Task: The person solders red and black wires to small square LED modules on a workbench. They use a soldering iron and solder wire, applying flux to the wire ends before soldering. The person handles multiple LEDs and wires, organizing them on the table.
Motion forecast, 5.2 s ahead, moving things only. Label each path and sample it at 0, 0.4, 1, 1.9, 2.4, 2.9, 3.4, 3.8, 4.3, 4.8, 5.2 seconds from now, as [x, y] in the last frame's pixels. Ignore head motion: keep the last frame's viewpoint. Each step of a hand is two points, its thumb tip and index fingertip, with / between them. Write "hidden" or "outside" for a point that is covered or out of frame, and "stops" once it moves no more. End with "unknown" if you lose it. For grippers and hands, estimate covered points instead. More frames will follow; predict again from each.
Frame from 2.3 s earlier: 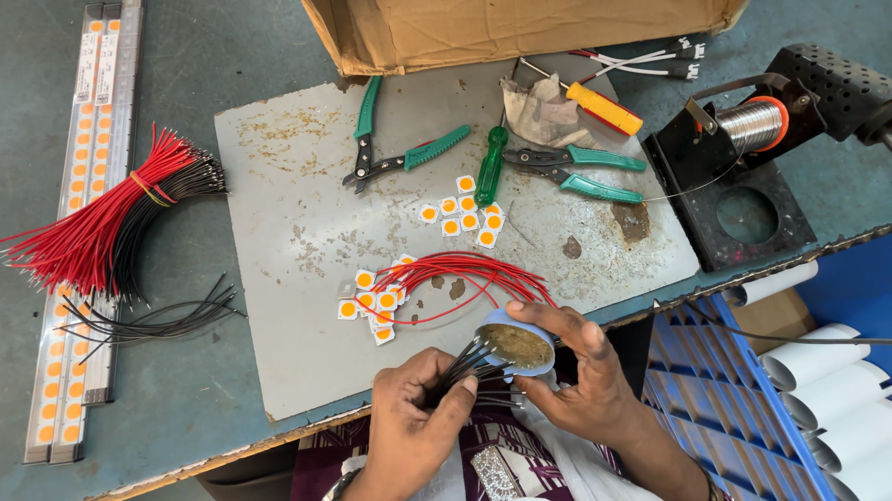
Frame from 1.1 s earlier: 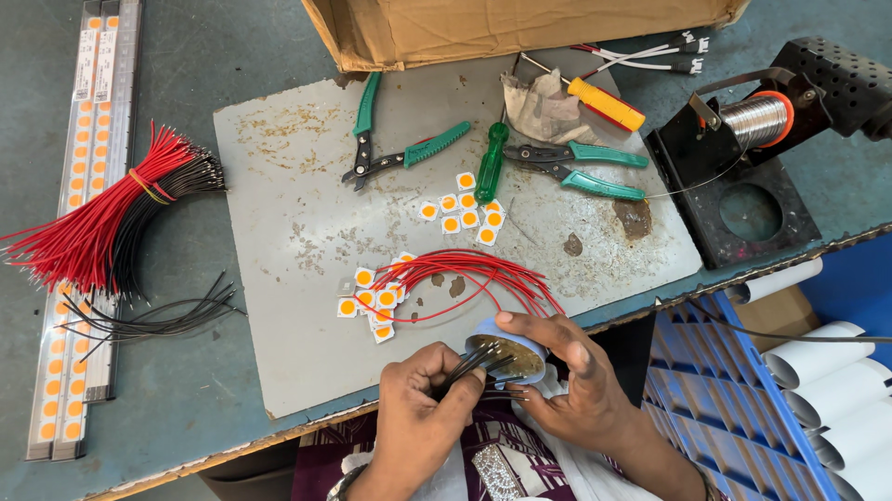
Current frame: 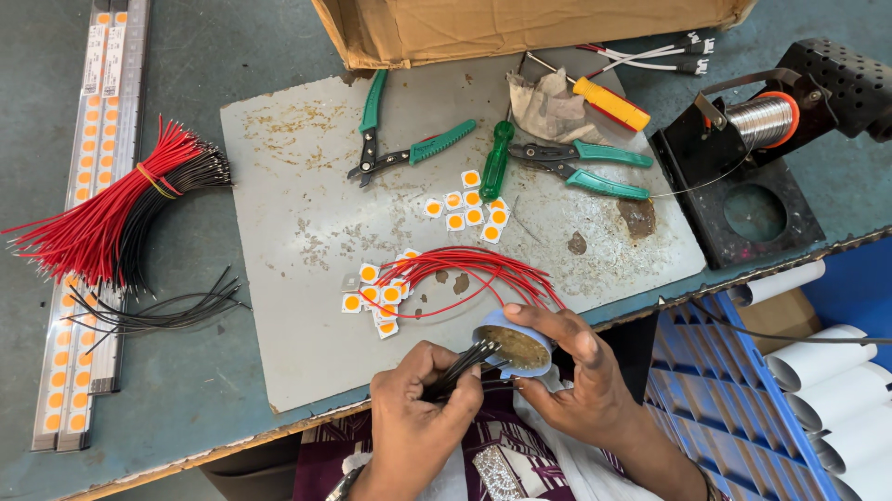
small blue flux tub: [513, 347] [519, 345] [514, 354] [530, 335] [521, 343] [519, 344] [537, 323] [530, 329] [509, 350] [510, 351] [522, 336]
small bunch of black wires: [449, 379] [451, 373] [449, 370] [445, 366] [439, 365] [441, 365] [447, 357] [441, 360] [435, 365] [439, 364] [430, 356]
left hand: [472, 370]/[461, 375] [476, 368]/[460, 372] [469, 367]/[460, 367] [471, 361]/[464, 366] [463, 360]/[453, 351] [469, 357]/[457, 351] [479, 355]/[469, 367] [472, 360]/[449, 387] [463, 365]/[459, 377] [467, 364]/[455, 382] [461, 354]/[452, 359]
right hand: [510, 371]/[589, 336] [513, 368]/[596, 332] [511, 377]/[585, 343] [521, 362]/[605, 321] [514, 367]/[594, 328] [514, 366]/[593, 329] [530, 349]/[616, 303] [527, 354]/[605, 308] [508, 371]/[585, 337] [507, 373]/[582, 336] [516, 360]/[596, 319]

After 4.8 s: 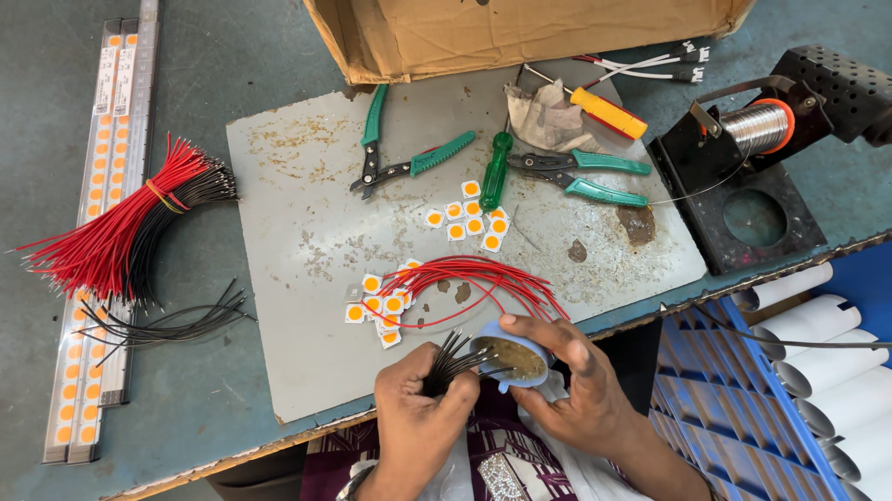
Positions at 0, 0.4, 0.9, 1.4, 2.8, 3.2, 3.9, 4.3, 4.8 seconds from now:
small blue flux tub: [509, 358] [522, 344] [514, 351] [544, 326] [610, 229] stops
small bunch of black wires: [440, 373] [431, 365] [433, 364] [391, 363] [308, 344] [305, 357] [309, 322] [324, 322] [326, 321]
blue-handled soldering iron: hidden hidden hidden hidden hidden hidden [617, 296] [601, 313] [533, 303]
left hand: [469, 373]/[456, 390] [462, 363]/[453, 367] [463, 363]/[455, 355] [393, 359]/[402, 361] [344, 320]/[329, 332] [350, 341]/[333, 349] [359, 338]/[363, 304] [371, 343]/[381, 307] [376, 343]/[379, 310]
right hand: [508, 382]/[581, 343] [518, 369]/[595, 327] [510, 376]/[584, 336] [543, 354]/[589, 284] outside outside [612, 308]/[611, 282] [607, 303]/[607, 304] [509, 295]/[515, 291]

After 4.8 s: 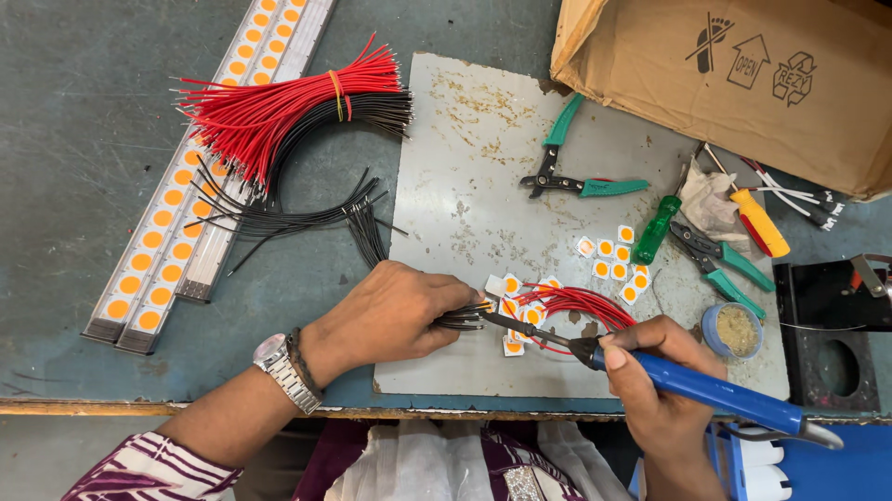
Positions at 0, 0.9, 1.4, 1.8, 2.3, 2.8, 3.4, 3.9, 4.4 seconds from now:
small bunch of black wires: [407, 292] [408, 293] [411, 295] [411, 296] [411, 295] [400, 265] [386, 338] [374, 357] [369, 356]
blue-handled soldering iron: [634, 365] [627, 361] [630, 362] [627, 362] [630, 325] [669, 338] [587, 314] [581, 332] [585, 347]
square LED module with red wire: [486, 305] [486, 304] [487, 305] [487, 305] [487, 306] [493, 273] [473, 327] stops
left hand: [450, 335]/[465, 305] [455, 333]/[471, 307] [458, 335]/[470, 309] [458, 334]/[467, 311] [457, 333]/[468, 307] [452, 279]/[439, 263] [433, 365]/[441, 343] [431, 398]/[439, 378] [424, 398]/[429, 371]
right hand: [613, 348]/[614, 345] [606, 345]/[608, 343] [610, 346]/[612, 343] [610, 347]/[614, 344] [594, 347]/[611, 319] [581, 367]/[643, 352] [541, 345]/[571, 320] [536, 359]/[566, 335] [546, 369]/[569, 346]

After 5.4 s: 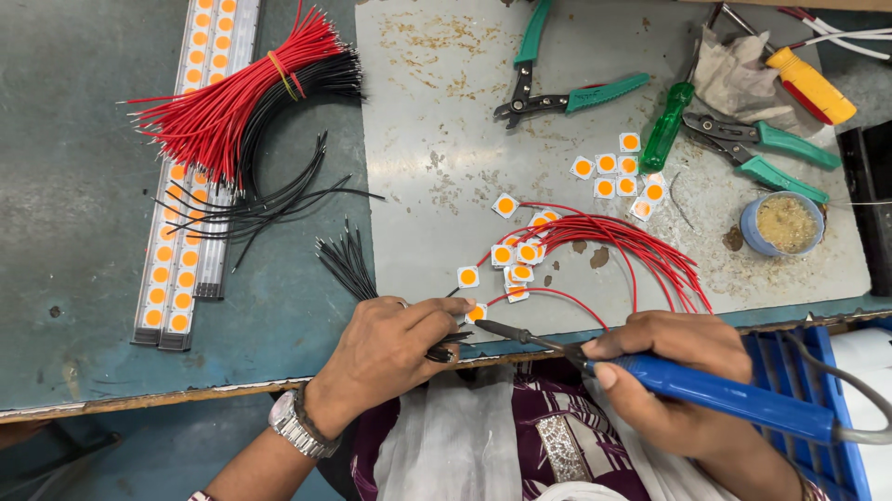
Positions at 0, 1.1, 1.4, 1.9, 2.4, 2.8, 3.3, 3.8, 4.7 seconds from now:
small bunch of black wires: [390, 316] [390, 315] [391, 315] [392, 314] [392, 314] [392, 314] [391, 314] [358, 278] [383, 299]
blue-handled soldering iron: [627, 369] [608, 362] [605, 362] [623, 362] [608, 360] [641, 363] [680, 327] [642, 248] [552, 243]
square LED module with red wire: [477, 313] [478, 311] [479, 311] [479, 312] [480, 311] [480, 311] [479, 312] [406, 213] [405, 167]
left hand: [453, 353]/[441, 332] [466, 352]/[448, 328] [466, 354]/[451, 327] [466, 355]/[454, 324] [467, 354]/[456, 325] [467, 357]/[457, 325] [463, 354]/[456, 329] [418, 264]/[398, 247] [443, 296]/[440, 280]
right hand: [601, 365]/[604, 348] [582, 360]/[589, 347] [578, 359]/[582, 348] [594, 358]/[601, 347] [579, 357]/[583, 346] [604, 356]/[608, 342] [671, 320]/[676, 300] [608, 288]/[628, 261] [512, 299]/[529, 261]

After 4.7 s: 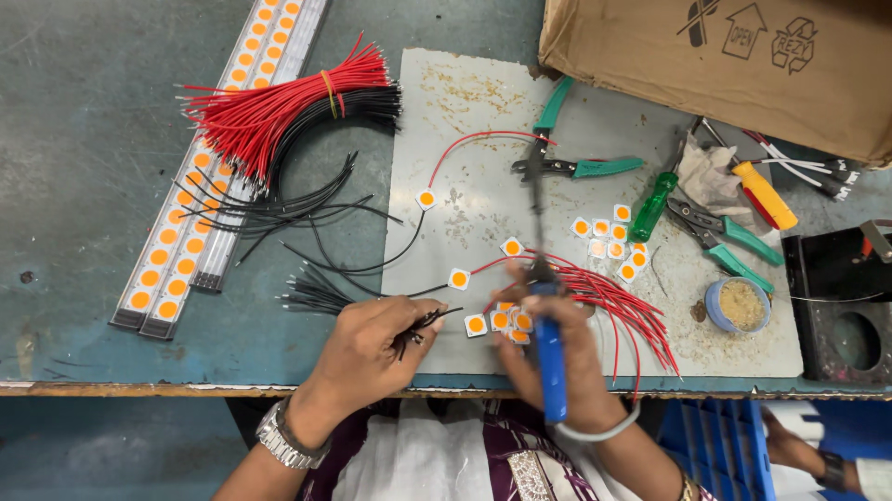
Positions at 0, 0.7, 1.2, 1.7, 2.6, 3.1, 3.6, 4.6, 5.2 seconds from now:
small bunch of black wires: [376, 320] [378, 342] [385, 332] [384, 332] [384, 329] [384, 328] [379, 310] [391, 343] [388, 340]
blue-handled soldering iron: [544, 292] [519, 291] [535, 305] [653, 393] [582, 389] [591, 382] [568, 296] [550, 305] [613, 327]
square LED module with red wire: [475, 324] [473, 323] [475, 327] [474, 327] [474, 324] [474, 323] [470, 290] [471, 309] [471, 309]
left hand: [434, 326]/[434, 310] [450, 358]/[444, 341] [448, 361]/[450, 336] [449, 363]/[446, 340] [450, 365]/[451, 334] [452, 363]/[451, 333] [443, 318]/[434, 298] [462, 371]/[462, 349] [455, 371]/[460, 336]
right hand: [498, 339]/[524, 305] [480, 338]/[500, 303] [502, 340]/[516, 311] [650, 385]/[646, 363] [557, 384]/[555, 372] [569, 372]/[569, 363] [545, 331]/[547, 306] [517, 349]/[534, 318] [598, 363]/[614, 324]

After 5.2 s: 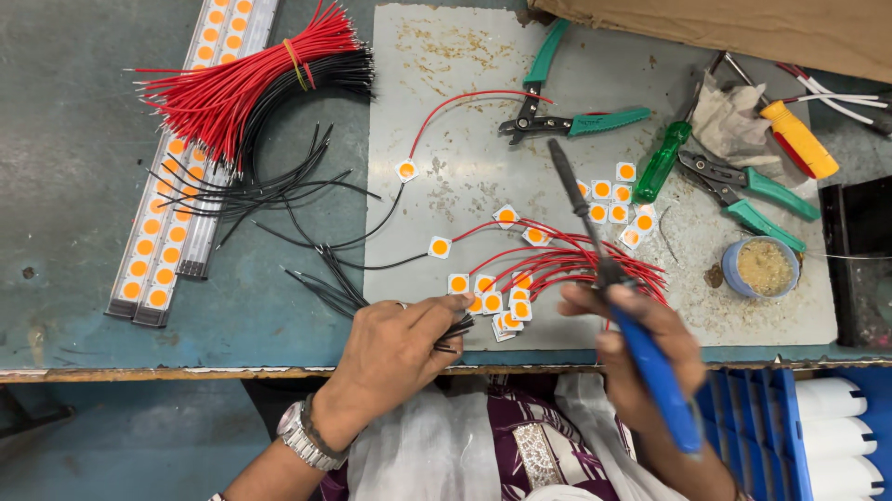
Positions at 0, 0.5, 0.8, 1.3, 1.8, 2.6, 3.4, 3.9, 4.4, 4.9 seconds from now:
small bunch of black wires: [386, 316] [387, 314] [387, 315] [388, 313] [389, 313] [390, 311] [347, 264] [354, 272] [384, 299] [382, 300]
blue-handled soldering iron: [619, 295] [679, 360] [638, 350] [622, 348] [610, 342] [635, 340] [750, 331] [725, 296] [537, 256] [534, 265]
square LED module with red wire: [439, 246] [439, 246] [439, 246] [439, 246] [439, 246] [439, 246] [414, 217] [419, 209] stops
square LED module with red wire: [474, 303] [477, 301] [478, 300] [479, 298] [481, 296] [481, 296] [440, 226] stops
left hand: [457, 345]/[459, 310] [458, 351]/[448, 327] [458, 349]/[460, 310] [461, 349]/[451, 320] [462, 350]/[453, 319] [462, 347]/[449, 325] [422, 249]/[403, 235] [413, 244]/[404, 232] [449, 300]/[447, 278] [454, 306]/[445, 292]
right hand: [602, 334]/[619, 292] [684, 358]/[685, 341] [616, 346]/[629, 340] [601, 342]/[616, 335] [587, 338]/[597, 330] [611, 337]/[615, 324] [792, 333]/[774, 317] [744, 317]/[744, 277] [518, 292]/[521, 267] [519, 291]/[520, 277]

